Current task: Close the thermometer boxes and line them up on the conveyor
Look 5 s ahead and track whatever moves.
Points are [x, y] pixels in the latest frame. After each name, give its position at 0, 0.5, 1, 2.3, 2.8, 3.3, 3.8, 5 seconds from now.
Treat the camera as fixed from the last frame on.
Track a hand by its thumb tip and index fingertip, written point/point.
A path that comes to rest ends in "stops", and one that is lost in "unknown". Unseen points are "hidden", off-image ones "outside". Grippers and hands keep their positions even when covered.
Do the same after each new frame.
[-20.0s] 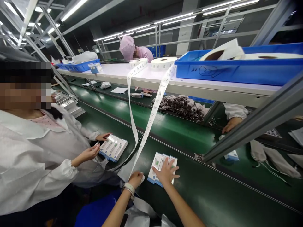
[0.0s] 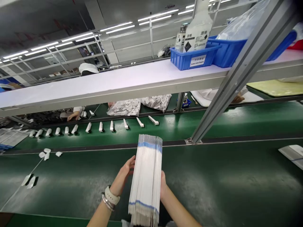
stack of flat thermometer cartons: [147, 179] [141, 177] [122, 172] [144, 183] stops
white and blue thermometer box: hidden hidden hidden [200, 189] [216, 197] [218, 196] [221, 190] [177, 170]
left hand: [129, 163]/[138, 158] [135, 166]/[141, 160] [126, 161]/[121, 154] [185, 187]/[183, 183] [193, 196]/[184, 170] [204, 189]/[201, 174] [207, 194]/[203, 182] [162, 176]/[156, 178]
right hand: [151, 171]/[141, 174] [150, 177]/[145, 179] [153, 172]/[153, 172] [180, 178]/[178, 172] [200, 181]/[194, 173] [209, 185]/[205, 171] [214, 183]/[202, 162] [199, 177]/[195, 174]

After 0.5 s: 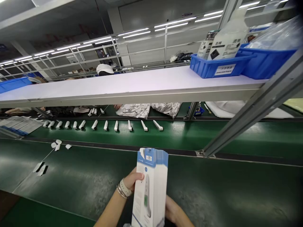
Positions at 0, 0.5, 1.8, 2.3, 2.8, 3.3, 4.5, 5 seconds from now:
stack of flat thermometer cartons: [150, 188] [128, 177] [163, 201] stops
white and blue thermometer box: hidden hidden [220, 215] outside outside outside [179, 179] [188, 183]
left hand: [144, 174]/[149, 167] [132, 165]/[128, 157] [201, 210]/[198, 203] [213, 224]/[202, 190] [228, 219]/[224, 200] [233, 226]/[227, 209] [169, 189]/[162, 189] unknown
right hand: [156, 188]/[151, 188] [160, 183]/[159, 182] [198, 199]/[193, 190] [223, 208]/[215, 195] [235, 215]/[228, 196] [242, 214]/[225, 185] [214, 199]/[208, 194] [197, 196]/[193, 191]

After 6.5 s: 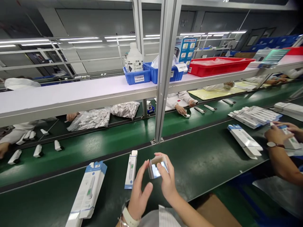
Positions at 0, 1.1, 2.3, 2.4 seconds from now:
white and blue thermometer box: [158, 168] [162, 168] [143, 173] [143, 173]
left hand: [150, 181]/[147, 162] [158, 174]/[156, 163] [109, 195]/[96, 196] [101, 192]/[81, 192]
right hand: [158, 163]/[156, 156] [164, 164]/[158, 148] [149, 173]/[153, 169] [148, 172]/[151, 167]

